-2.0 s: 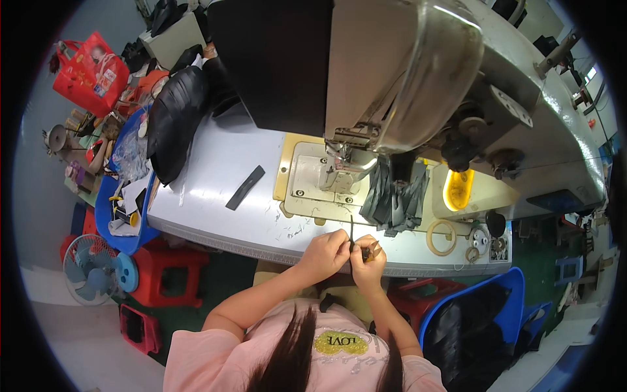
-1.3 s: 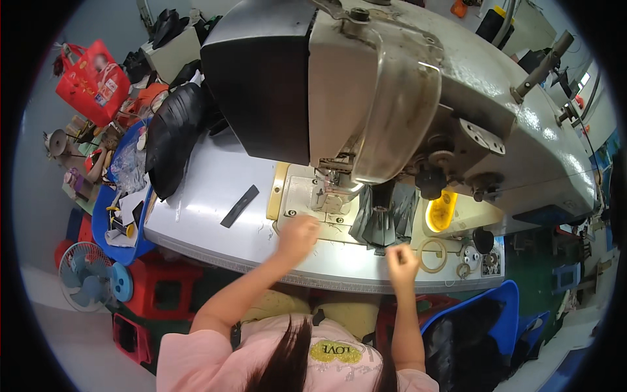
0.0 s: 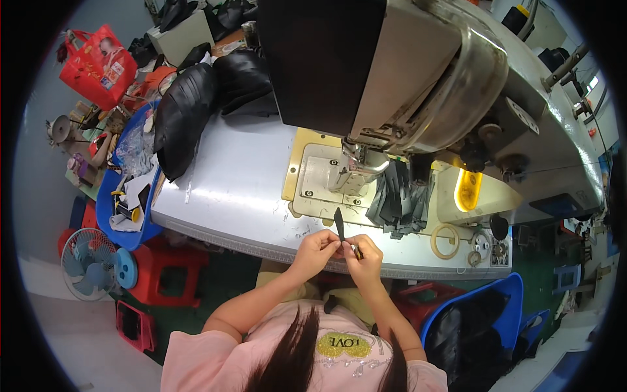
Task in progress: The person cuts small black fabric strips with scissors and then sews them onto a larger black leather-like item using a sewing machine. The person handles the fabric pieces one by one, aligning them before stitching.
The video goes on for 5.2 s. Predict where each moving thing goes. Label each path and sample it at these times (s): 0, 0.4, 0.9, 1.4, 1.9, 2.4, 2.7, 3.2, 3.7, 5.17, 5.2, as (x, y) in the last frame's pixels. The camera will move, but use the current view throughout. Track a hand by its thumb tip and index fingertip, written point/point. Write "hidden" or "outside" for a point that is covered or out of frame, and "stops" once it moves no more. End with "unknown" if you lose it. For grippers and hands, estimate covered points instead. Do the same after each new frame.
black slotted leather strip: (340, 226) (341, 230) (341, 233) (347, 238) (346, 241) (343, 237) (349, 237) (303, 214) (352, 233) (349, 226) (351, 224)
small yellow-handled thread scissors: (358, 252) (359, 253) (351, 255) (363, 252) (360, 256) (357, 257) (363, 256) (440, 211) (369, 247) (410, 222) (410, 221)
left hand: (339, 243)/(339, 244) (340, 245)/(340, 247) (341, 248)/(339, 250) (342, 252)/(339, 252) (341, 255)/(339, 254) (346, 252)/(337, 254) (351, 250)/(339, 253) (303, 208)/(296, 217) (350, 230)/(342, 237) (164, 153)/(166, 152) (164, 152)/(166, 150)
right hand: (346, 244)/(351, 243) (349, 246)/(353, 246) (344, 250)/(350, 247) (351, 252)/(353, 252) (349, 254)/(352, 255) (346, 256)/(348, 256) (350, 253)/(350, 255) (422, 210)/(421, 211) (352, 250)/(353, 244) (391, 217)/(393, 216) (392, 218)/(394, 217)

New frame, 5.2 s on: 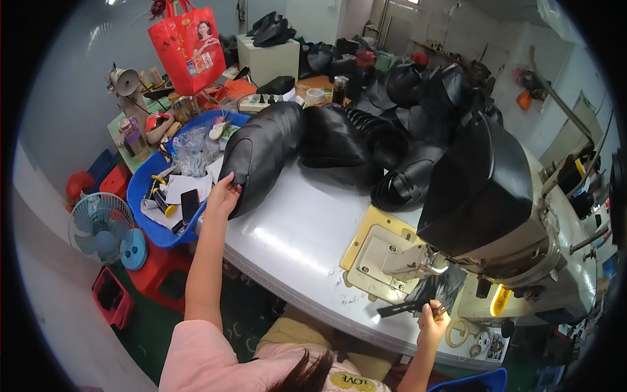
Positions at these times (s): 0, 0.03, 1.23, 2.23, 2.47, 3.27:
black slotted leather strip: (403, 308) (404, 307) (364, 321) (365, 320) (351, 320) hidden
small yellow-handled thread scissors: (439, 312) (440, 310) (399, 312) (405, 313) (425, 301) (423, 292)
black leather shoe upper: (251, 167) (251, 167) (356, 276) (372, 280) (374, 288) (384, 282)
left hand: (230, 172)/(231, 171) (230, 171)/(231, 170) (356, 286)/(356, 298) (379, 301)/(376, 303) (379, 302)/(377, 302) (383, 294)/(383, 285)
right hand: (426, 304)/(427, 304) (425, 305)/(427, 305) (383, 306)/(383, 305) (393, 302)/(397, 303) (408, 303)/(413, 292) (394, 294)/(395, 283)

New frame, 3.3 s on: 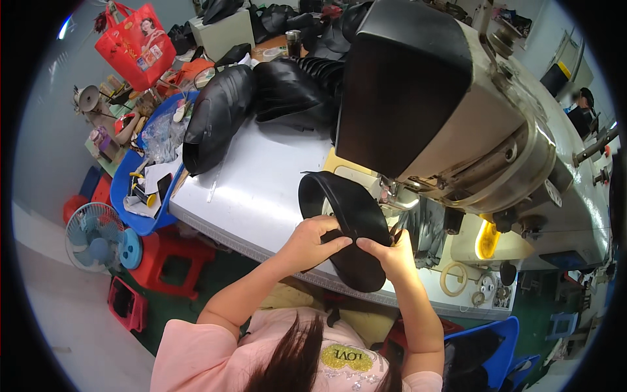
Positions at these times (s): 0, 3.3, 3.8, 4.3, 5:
black leather shoe upper: (348, 227) hidden hidden (371, 232) (378, 226)
right hand: (361, 240)/(362, 227) (557, 285)/(562, 280) (504, 287)/(505, 276) (598, 267)/(598, 264) (563, 301)/(565, 292)

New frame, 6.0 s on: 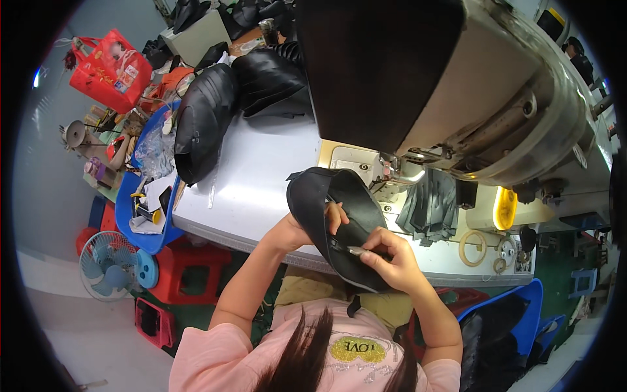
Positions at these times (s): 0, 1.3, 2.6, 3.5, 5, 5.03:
black slotted leather strip: hidden (342, 245) (350, 250) (371, 247) (355, 254) (355, 253)
small yellow-handled thread scissors: (364, 252) (393, 251) hidden hidden hidden hidden
black leather shoe upper: (338, 223) (337, 214) (356, 218) (365, 222) (358, 232) (362, 230)
left hand: (333, 236)/(322, 240) (323, 238)/(340, 235) (345, 247)/(347, 231) (351, 256)/(359, 249) (318, 237)/(322, 208) (316, 239)/(316, 210)
right hand: (361, 257)/(365, 253) (367, 249)/(371, 248) (376, 256)/(375, 228) (378, 243)/(377, 226) (391, 259)/(388, 222) (389, 257)/(387, 220)

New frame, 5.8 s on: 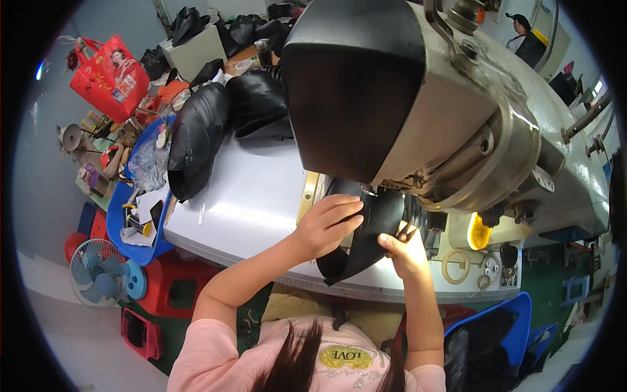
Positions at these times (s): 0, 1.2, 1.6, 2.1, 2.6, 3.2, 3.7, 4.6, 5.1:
small yellow-handled thread scissors: (404, 235) hidden hidden hidden hidden hidden hidden hidden (334, 236)
black leather shoe upper: (364, 227) (374, 225) (375, 226) (374, 225) (377, 224) (377, 226) (378, 227) (378, 226) (294, 251)
left hand: (352, 222)/(358, 218) (357, 193)/(363, 189) (355, 194)/(359, 188) (353, 192)/(361, 190) (356, 192)/(363, 188) (362, 199)/(366, 197) (363, 199)/(366, 197) (358, 198)/(362, 195) (297, 234)/(300, 224)
right hand: (379, 236)/(379, 223) (421, 226)/(425, 221) (612, 230)/(613, 230) (591, 244)/(590, 238) (516, 267)/(515, 255) (579, 249)/(582, 242) (570, 248)/(572, 243) (514, 266)/(515, 258) (330, 240)/(341, 230)

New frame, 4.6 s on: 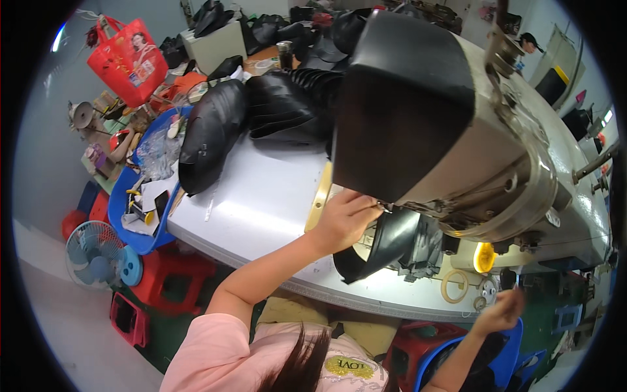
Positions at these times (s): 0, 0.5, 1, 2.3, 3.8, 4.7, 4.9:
black slotted leather strip: hidden hidden hidden hidden (342, 296) (323, 301) (314, 292)
small yellow-handled thread scissors: hidden (342, 248) (374, 249) (408, 264) (389, 287) (400, 266) hidden
black leather shoe upper: (386, 241) (298, 258) (281, 207) (278, 185) stops
black leather shoe upper: (206, 147) (206, 147) (206, 147) (189, 195) (339, 255) (350, 259) (347, 252)
left hand: (370, 213)/(374, 210) (304, 242)/(309, 231) (271, 198)/(281, 191) (158, 207)/(170, 193) (352, 277)/(353, 279) (355, 280)/(361, 269) (350, 272)/(358, 260)
right hand: (511, 289)/(512, 282) (338, 251)/(350, 242) (362, 246)/(374, 245) (398, 260)/(414, 264) (369, 287)/(374, 283) (378, 275)/(380, 259) (362, 272)/(365, 254)

